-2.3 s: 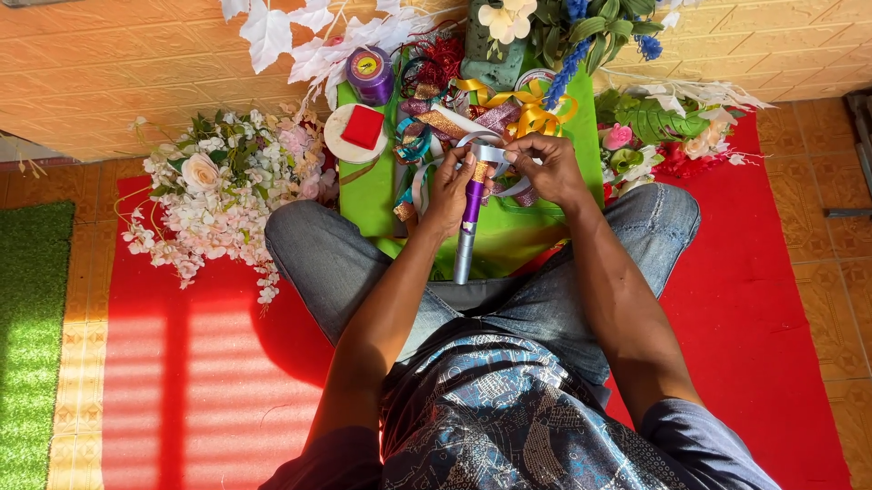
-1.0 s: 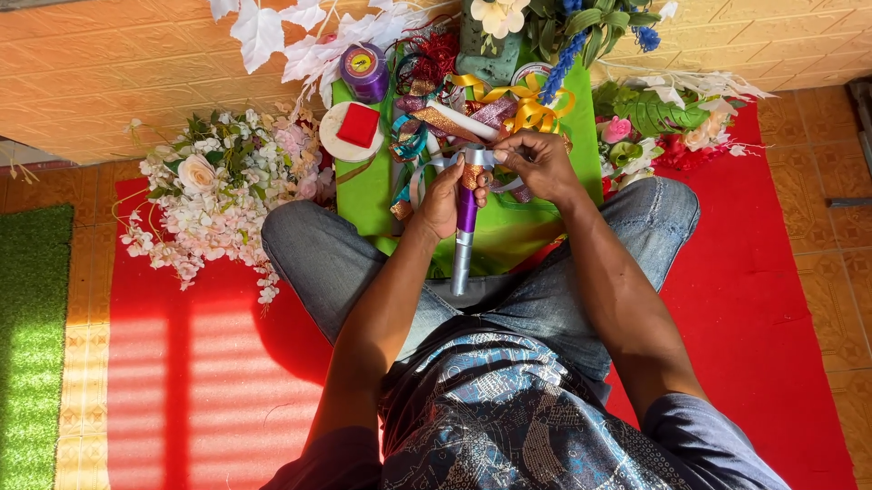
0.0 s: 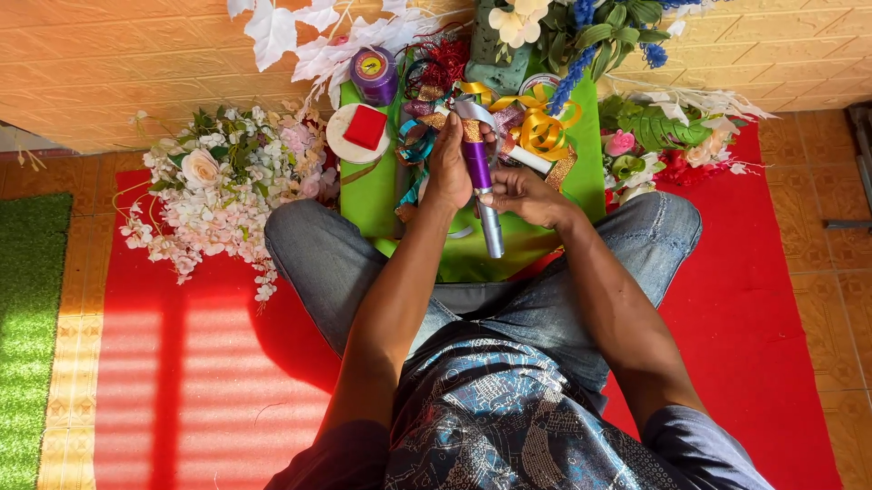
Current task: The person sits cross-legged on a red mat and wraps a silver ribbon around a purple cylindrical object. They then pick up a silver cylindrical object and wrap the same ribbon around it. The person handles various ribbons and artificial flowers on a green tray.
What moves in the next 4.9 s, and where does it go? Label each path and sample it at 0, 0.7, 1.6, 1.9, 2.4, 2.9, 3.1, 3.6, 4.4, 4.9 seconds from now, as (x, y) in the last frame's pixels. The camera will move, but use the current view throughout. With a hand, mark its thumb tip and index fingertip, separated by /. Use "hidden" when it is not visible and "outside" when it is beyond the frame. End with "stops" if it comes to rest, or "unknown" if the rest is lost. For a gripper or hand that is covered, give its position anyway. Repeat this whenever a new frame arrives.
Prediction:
purple and silver ribbon-wrapped tube: (480, 177) (488, 157) (490, 152) stops
silver satin ribbon: (477, 114) (461, 184) (457, 181) stops
left hand: (451, 121)/(469, 117) (425, 107)/(435, 92) (418, 93)/(459, 90) (428, 90)/(456, 102) (457, 120)/(463, 107) (452, 118)/(452, 95) (451, 120)/(450, 103) (453, 120)/(450, 97) (448, 129)/(443, 110) (457, 129)/(453, 103)
right hand: (478, 202)/(469, 192) (492, 176)/(485, 167) (494, 171)/(494, 156) (493, 171)/(493, 158) (493, 172)/(496, 154) (497, 167)/(501, 144) (497, 166)/(502, 144) (498, 166)/(504, 143) (497, 166)/(505, 140) (481, 160)/(489, 130)

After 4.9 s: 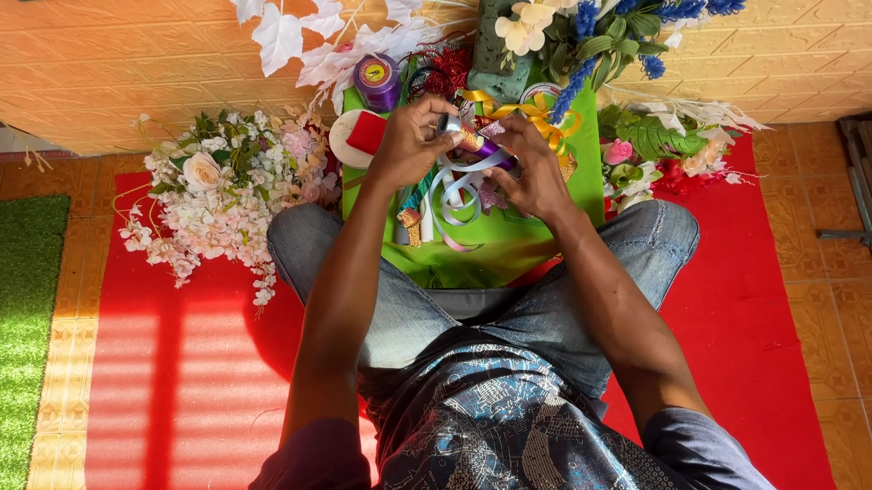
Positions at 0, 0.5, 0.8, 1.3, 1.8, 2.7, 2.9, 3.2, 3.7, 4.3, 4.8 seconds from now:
purple and silver ribbon-wrapped tube: (496, 155) (489, 167) (490, 162) (490, 157) (491, 156) (496, 156) (496, 155) (495, 144) (479, 95) (428, 24) (424, 82)
silver satin ribbon: (458, 182) (470, 160) (459, 162) (459, 185) (462, 192) (468, 191) (479, 189) (477, 175) (475, 123) (510, 148) (492, 126)
left hand: (463, 137)/(459, 111) (455, 145)/(451, 123) (454, 140)/(449, 119) (456, 142)/(450, 121) (442, 110)/(450, 121) (440, 132)/(450, 114) (438, 127)/(450, 113) (465, 124)/(458, 94) (438, 67)/(421, 40) (297, 13)/outside (331, 60)/(305, 23)
right hand: (486, 168)/(494, 138) (516, 130)/(514, 132) (517, 130)/(513, 114) (493, 164)/(488, 141) (494, 167)/(488, 146) (499, 167)/(489, 148) (499, 165)/(490, 142) (493, 154)/(489, 127) (515, 167)/(528, 109) (528, 169)/(513, 170) (560, 122)/(549, 118)

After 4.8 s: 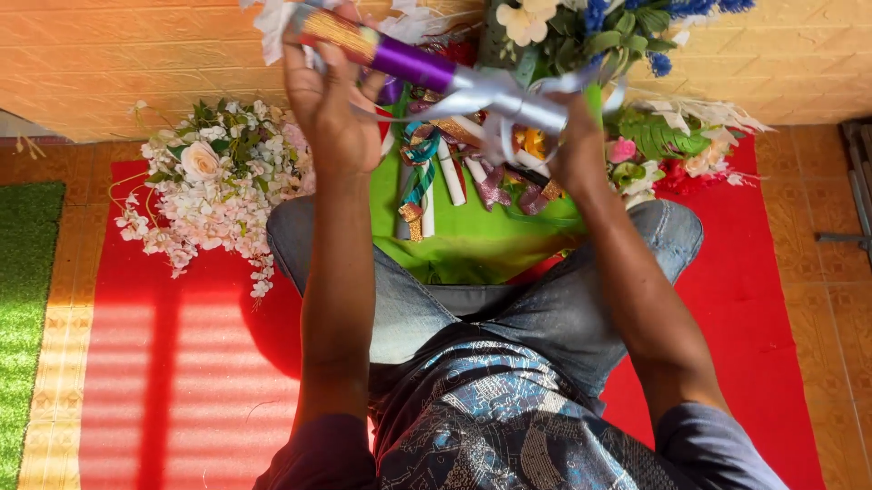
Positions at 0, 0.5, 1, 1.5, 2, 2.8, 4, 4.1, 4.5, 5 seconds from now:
purple and silver ribbon-wrapped tube: (431, 72) (468, 125) (494, 136) (494, 141) (492, 140) (491, 140) stops
silver satin ribbon: (499, 120) (505, 169) (511, 162) (502, 160) stops
left hand: (335, 47)/(309, 7) (435, 101)/(420, 77) (453, 116)/(444, 91) (429, 99)/(437, 114) (438, 117)/(438, 116) (435, 114)/(439, 111) (433, 111)/(432, 129) (430, 109)/(423, 133) (428, 107)/(432, 130) (433, 123)/(438, 112)
right hand: (567, 117)/(556, 112) (527, 140)/(521, 126) (505, 161)/(508, 131) (516, 151)/(515, 128) (515, 152)/(514, 127) (514, 154)/(513, 129) (505, 161)/(504, 138) stops

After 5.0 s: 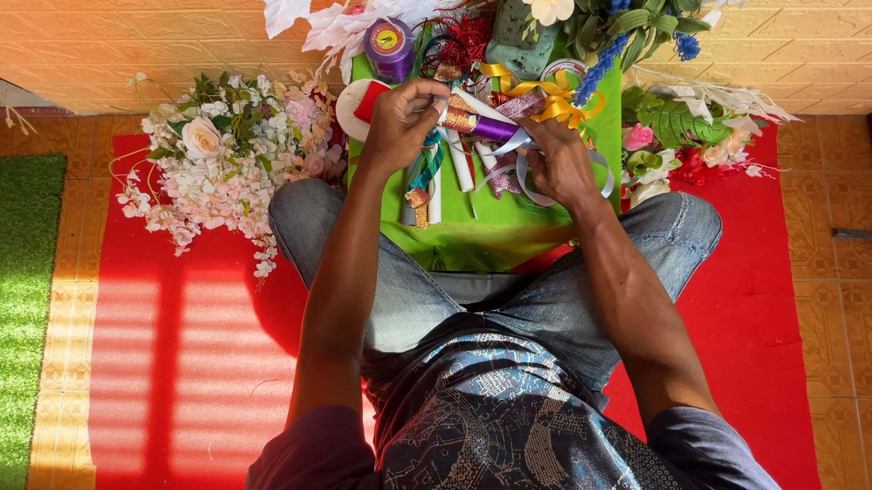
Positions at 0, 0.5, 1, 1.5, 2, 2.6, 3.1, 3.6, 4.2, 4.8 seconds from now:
purple and silver ribbon-wrapped tube: (500, 131) (500, 129) (499, 133) (499, 135) (497, 135) (498, 135) (499, 132) (500, 128) (494, 124) (507, 100)
silver satin ribbon: (512, 148) (514, 146) (513, 148) (514, 149) (513, 149) (514, 148) (515, 148) (520, 143) (505, 133) (528, 135)
left hand: (444, 106)/(449, 93) (443, 109)/(452, 99) (441, 114)/(450, 102) (443, 121)/(449, 105) (437, 121)/(448, 106) (433, 114)/(450, 103) (445, 130)/(449, 105) (442, 121)/(447, 99) (440, 120)/(445, 101) (513, 87)/(511, 51)
right hand: (520, 145)/(520, 118) (522, 145)/(522, 118) (521, 149)/(519, 123) (520, 151)/(518, 125) (521, 151)/(517, 127) (520, 153)/(516, 126) (525, 148)/(521, 121) (529, 144)/(527, 117) (523, 151)/(532, 105) (517, 100)/(511, 71)

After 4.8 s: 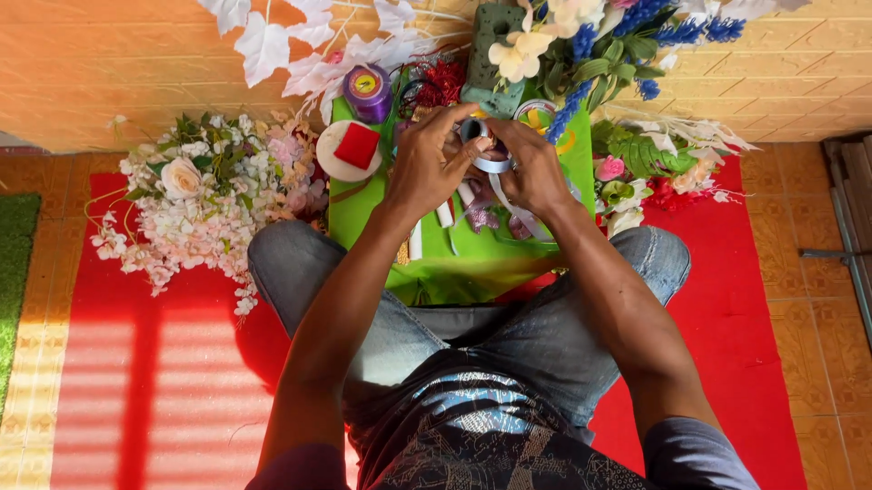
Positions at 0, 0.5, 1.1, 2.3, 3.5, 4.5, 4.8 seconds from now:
purple and silver ribbon-wrapped tube: (477, 147) (478, 133) (473, 145) (461, 143) (454, 175) stops
silver satin ribbon: (499, 180) (501, 197) (492, 207) (505, 193) (509, 190) (510, 199) (511, 200)
left hand: (481, 136)/(478, 104) (486, 95)/(490, 59) (481, 121)/(472, 87) (469, 134)/(467, 107) (460, 138)/(473, 129) (476, 139)/(475, 122) (472, 134)/(475, 122)
right hand: (488, 146)/(480, 120) (483, 121)/(486, 99) (477, 143)/(492, 118) (502, 127)/(497, 131) (496, 124)/(483, 119) (496, 123)/(491, 117) (487, 125)/(484, 120)

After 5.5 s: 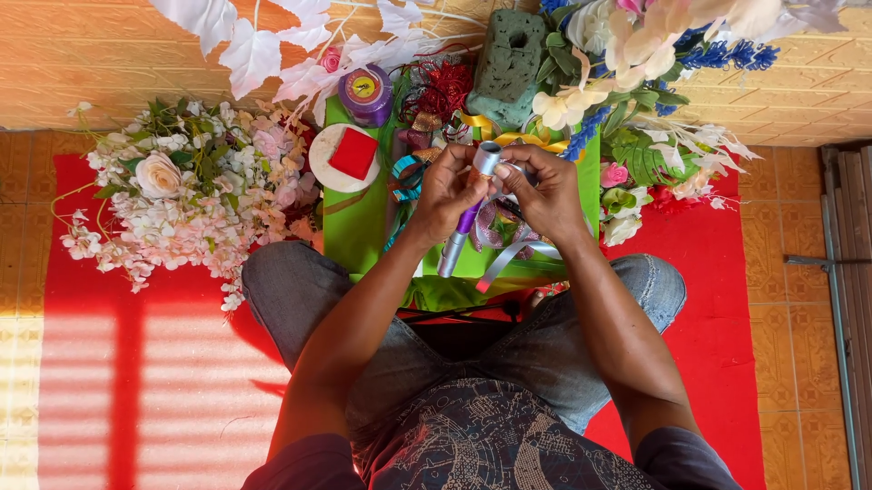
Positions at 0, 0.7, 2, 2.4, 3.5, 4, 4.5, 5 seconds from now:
purple and silver ribbon-wrapped tube: (466, 218) (468, 214) (464, 210) (465, 212) (463, 210) (461, 211) (452, 199) (445, 195)
silver satin ribbon: (522, 245) (521, 243) (516, 242) (513, 239) (514, 234) (512, 231) (513, 185) (532, 208)
left hand: (484, 177)/(485, 158) (480, 167)/(484, 150) (479, 164)/(484, 152) (485, 174)/(485, 159) (470, 163)/(480, 150) (468, 165)/(474, 159) (453, 149)/(460, 150) (427, 141)/(433, 148)
right hand: (490, 166)/(489, 155) (494, 166)/(491, 153) (503, 158)/(499, 160) (501, 160)/(499, 163) (499, 158)/(500, 168) (498, 160)/(499, 170) (508, 157)/(513, 142) (453, 233)/(449, 209)

